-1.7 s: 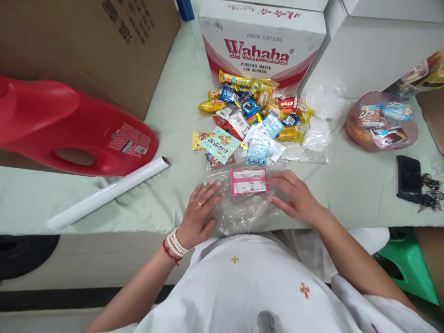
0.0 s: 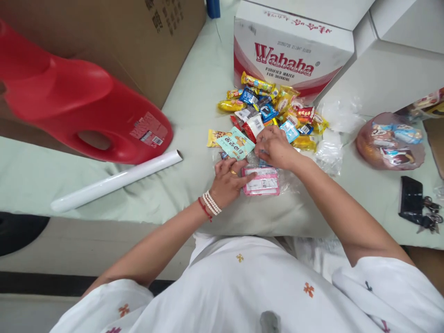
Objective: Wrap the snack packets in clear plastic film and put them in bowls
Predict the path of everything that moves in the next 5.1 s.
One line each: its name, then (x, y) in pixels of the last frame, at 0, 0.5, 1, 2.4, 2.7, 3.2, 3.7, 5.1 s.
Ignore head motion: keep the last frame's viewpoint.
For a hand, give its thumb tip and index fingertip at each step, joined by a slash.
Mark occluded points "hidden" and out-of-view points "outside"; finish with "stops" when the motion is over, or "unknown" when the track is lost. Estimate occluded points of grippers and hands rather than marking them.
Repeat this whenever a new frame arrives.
pink snack packet: (262, 181) (258, 185) (258, 186) (265, 187) (253, 189) (321, 175) (399, 140) (412, 139)
clear plastic film sheet: (262, 178) (255, 185) (251, 188) (263, 188) (253, 187) (320, 175) (399, 140) (412, 139)
clear plastic film sheet: (326, 163) (326, 163) (326, 163) (326, 163) (326, 163) (326, 163) (326, 163) (300, 201)
left hand: (241, 180)/(255, 175) (230, 184)/(239, 180) (220, 201)/(223, 208) (262, 185)/(254, 178) (253, 181)/(248, 177) (253, 188)/(251, 179) (221, 203)/(225, 196) (303, 192)/(299, 192)
right hand: (259, 152)/(258, 154) (261, 194)/(253, 187) (263, 198)/(249, 194) (279, 181)/(275, 182) (254, 210)/(251, 192) (346, 182)/(336, 174) (432, 124)/(419, 134) (319, 199)/(317, 194)

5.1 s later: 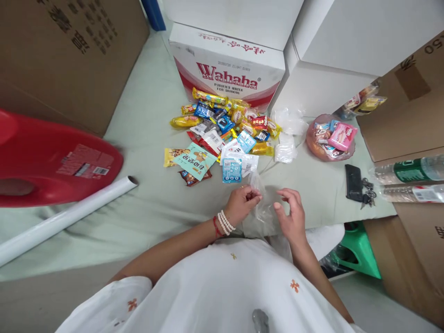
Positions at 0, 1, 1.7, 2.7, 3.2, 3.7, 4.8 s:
light blue snack packets: (232, 170) (232, 170) (232, 170) (228, 177) (253, 151) (245, 149) hidden
clear plastic film sheet: (262, 205) (254, 211) (245, 211) (252, 208) stops
left hand: (262, 198)/(259, 198) (262, 195)/(256, 198) (207, 192)/(203, 187) (226, 209)/(233, 195) stops
right hand: (272, 203)/(273, 197) (260, 193)/(260, 199) (278, 193)/(280, 198) (226, 173)/(220, 174) (251, 151)/(249, 151) (253, 151)/(244, 140) unknown

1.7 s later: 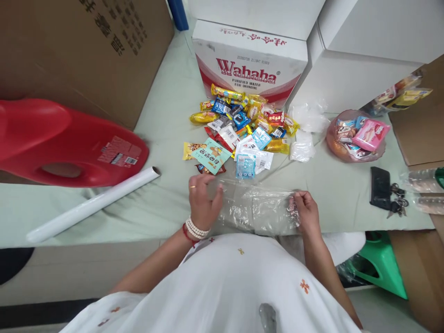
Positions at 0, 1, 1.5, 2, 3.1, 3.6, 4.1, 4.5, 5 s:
light blue snack packets: (246, 166) (242, 172) (269, 148) (261, 146) hidden (254, 143) (249, 144) (280, 167) (250, 198)
left hand: (222, 185)/(218, 180) (239, 204)/(245, 191) (239, 204)/(245, 191) (239, 204)/(245, 191) (239, 204)/(244, 192) (239, 205)/(244, 192) (239, 204)/(244, 192) (240, 208)/(247, 195) (235, 205)/(239, 188)
right hand: (293, 192)/(294, 198) (240, 168)/(234, 169) (266, 147)/(264, 147) (269, 148)/(260, 136) unknown

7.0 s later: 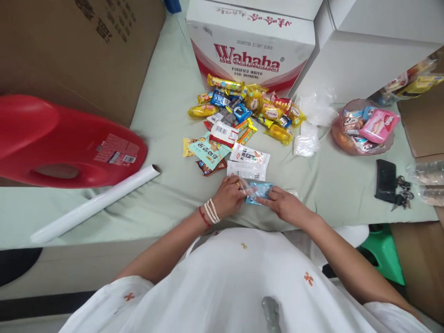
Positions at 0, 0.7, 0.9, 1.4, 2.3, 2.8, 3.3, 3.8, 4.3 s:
light blue snack packets: (258, 191) (257, 192) (257, 192) (262, 191) (258, 189) (400, 133) (350, 114) (360, 114) (360, 114)
clear plastic film sheet: (259, 191) (254, 192) (254, 193) (264, 192) (259, 185) (400, 133) (350, 114) (360, 114) (360, 114)
clear plastic film sheet: (305, 145) (305, 145) (305, 145) (305, 145) (305, 145) (305, 145) (305, 145) (305, 148) (296, 177)
left hand: (246, 195)/(253, 195) (229, 196)/(231, 199) (234, 188)/(228, 185) (254, 190)/(255, 195) (254, 188)/(250, 189) (231, 195)/(225, 199) (220, 205)/(221, 209) (227, 202)/(228, 203) (288, 188)/(285, 183)
right hand: (269, 202)/(254, 199) (268, 203)/(252, 201) (264, 207)/(252, 201) (261, 214)/(254, 205) (252, 209)/(253, 186) (416, 130)/(427, 121) (370, 95)/(369, 96) (309, 152)/(308, 155) (288, 190)/(288, 192)

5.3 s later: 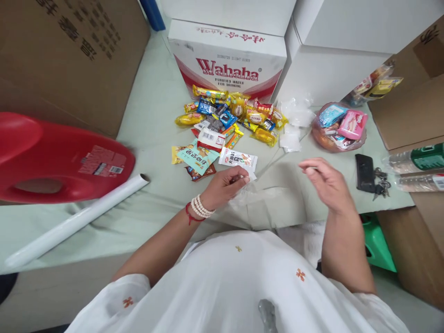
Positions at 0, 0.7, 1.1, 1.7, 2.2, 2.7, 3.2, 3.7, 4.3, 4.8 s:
red and white snack packet: (211, 141) (211, 141) (211, 141) (211, 141) (211, 141) (211, 141) (211, 141) (211, 141) (211, 141) (245, 134)
clear plastic film sheet: (260, 183) (250, 182) (265, 170) (263, 177) (267, 188) (276, 178) (270, 186) (271, 192) stops
left hand: (254, 180)/(247, 182) (252, 184)/(253, 181) (236, 165)/(233, 174) (254, 173)/(250, 178) (265, 174)/(260, 182) (250, 167)/(246, 177) (240, 169)/(236, 178) (249, 192)/(248, 187) (252, 205)/(253, 186) (251, 209)/(250, 181)
right hand: (302, 171)/(297, 166) (258, 171)/(260, 178) (295, 166)/(292, 170) (277, 177)/(279, 182) (273, 181)/(274, 186) (304, 167)/(301, 172) (301, 181)/(301, 182) (290, 181)/(291, 186) (265, 147)/(264, 146) (247, 142)/(245, 125)

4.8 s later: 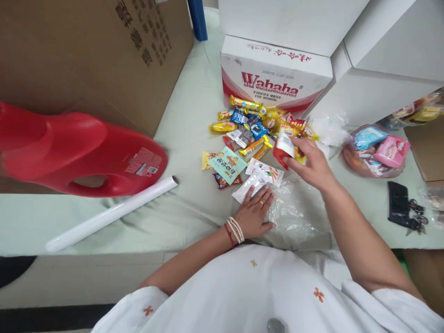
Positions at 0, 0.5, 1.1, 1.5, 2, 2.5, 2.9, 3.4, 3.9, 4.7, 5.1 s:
red and white snack packet: (284, 150) (293, 205) (301, 197) (301, 197) (301, 197) (290, 196) (290, 193) (302, 201) (299, 199) (405, 165) (375, 156)
clear plastic film sheet: (295, 209) (295, 209) (295, 209) (299, 196) (297, 190) (289, 193) (291, 193) (301, 200) (301, 200) (409, 165) (374, 156)
left hand: (275, 225)/(275, 196) (259, 215)/(276, 203) (264, 233)/(275, 223) (267, 197)/(265, 200) (276, 184)/(283, 178) (281, 200)/(287, 198) (283, 186)/(282, 172) (297, 194)/(300, 197) (295, 197)/(289, 184) (276, 216)/(283, 200) (252, 213)/(253, 202)
right hand: (284, 158)/(283, 141) (299, 211)/(288, 197) (308, 224)/(308, 201) (323, 219)/(315, 216) (310, 180)/(311, 168) (294, 199)/(284, 191) (296, 205)/(281, 196) (301, 215)/(291, 210) (313, 203)/(309, 203) (404, 172)/(416, 167) (372, 158)/(384, 153)

